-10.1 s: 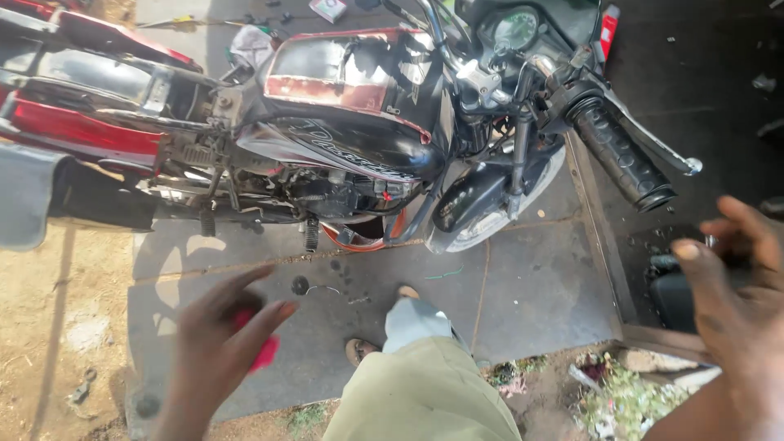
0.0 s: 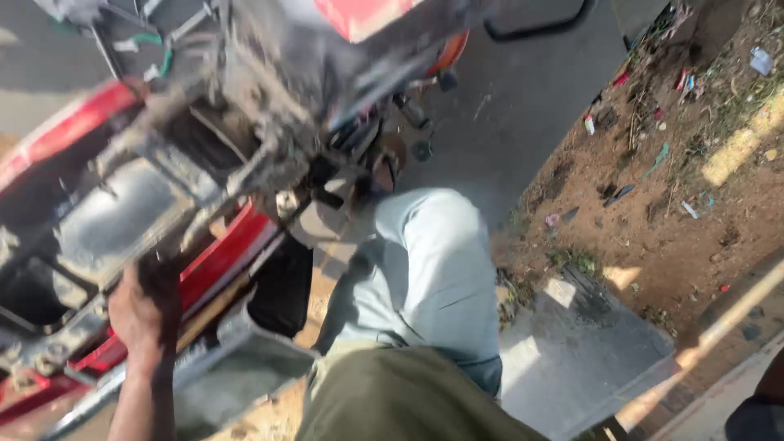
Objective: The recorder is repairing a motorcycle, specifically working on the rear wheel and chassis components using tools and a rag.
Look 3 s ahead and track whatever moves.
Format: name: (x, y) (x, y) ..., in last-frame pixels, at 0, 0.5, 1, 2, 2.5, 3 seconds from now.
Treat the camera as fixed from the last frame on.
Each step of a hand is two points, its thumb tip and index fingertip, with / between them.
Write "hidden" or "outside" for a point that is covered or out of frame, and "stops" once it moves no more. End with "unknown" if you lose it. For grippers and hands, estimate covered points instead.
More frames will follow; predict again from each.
pink rag: hidden hidden hidden (261, 338) (315, 321) (315, 336)
left hand: (159, 256)/(155, 262) (152, 243)/(154, 247) (144, 241)/(148, 242) (211, 328)/(217, 315) (276, 298)/(279, 290) (279, 316)/(282, 307)

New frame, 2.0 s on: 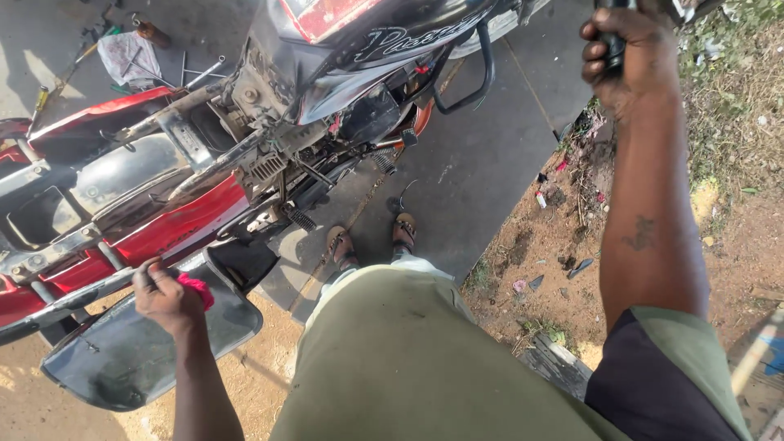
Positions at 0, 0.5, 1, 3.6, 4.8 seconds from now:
pink rag: (196, 290) (248, 279) (247, 297) (281, 364) (280, 366)
black throttle grip: (611, 34) (588, 13) (588, 23) hidden hidden
left hand: (153, 267)/(162, 259) (216, 247)/(221, 243) (217, 267)/(221, 264) (258, 339)/(261, 334) (257, 340)/(259, 336)
right hand: (597, 23)/(606, 1) (557, 40)/(573, 10) (577, 22)/(578, 8) outside (626, 5)/(620, 9)

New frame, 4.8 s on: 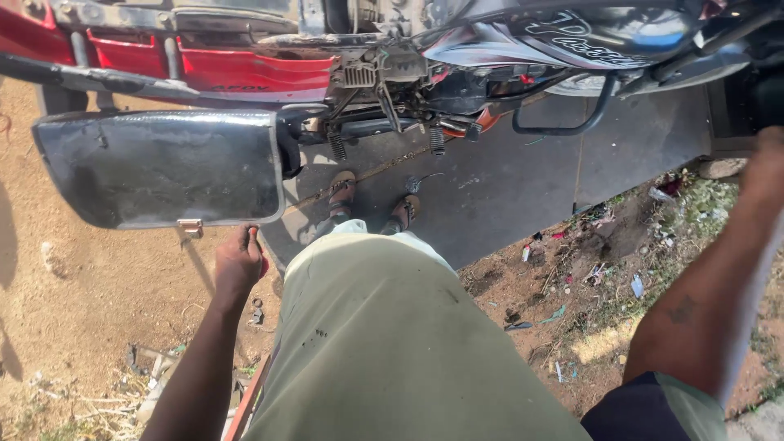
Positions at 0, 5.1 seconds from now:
pink rag: (263, 266) (310, 243)
left hand: (255, 229)/(258, 226) (310, 205)/(310, 203)

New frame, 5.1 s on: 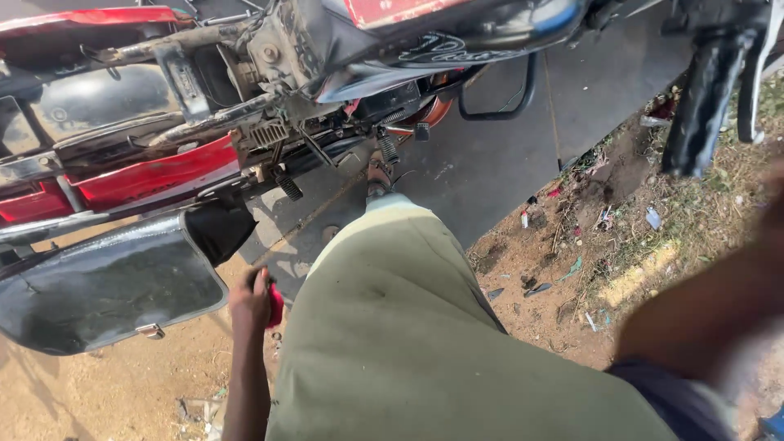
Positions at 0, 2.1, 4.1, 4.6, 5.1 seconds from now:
left hand: (264, 272)/(266, 267) (326, 383)/(323, 384) (216, 148)/(222, 180) (198, 122)/(201, 151) (211, 160)/(219, 180)
right hand: (639, 132)/(628, 128) (404, 255)/(405, 254) unknown

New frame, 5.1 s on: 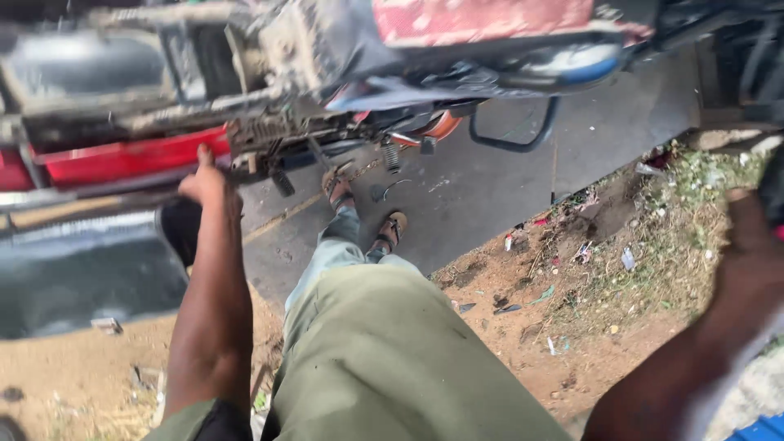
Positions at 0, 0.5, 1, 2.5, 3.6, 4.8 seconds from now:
pink rag: hidden outside outside (752, 310) (706, 293) (698, 305)
black throttle grip: hidden outside outside (752, 293) (712, 279) (709, 287)
left hand: (202, 142)/(208, 163) (173, 141)/(195, 142) (183, 168)/(204, 163) (178, 183)/(206, 168) (172, 171)/(213, 164) (179, 167)/(218, 166)

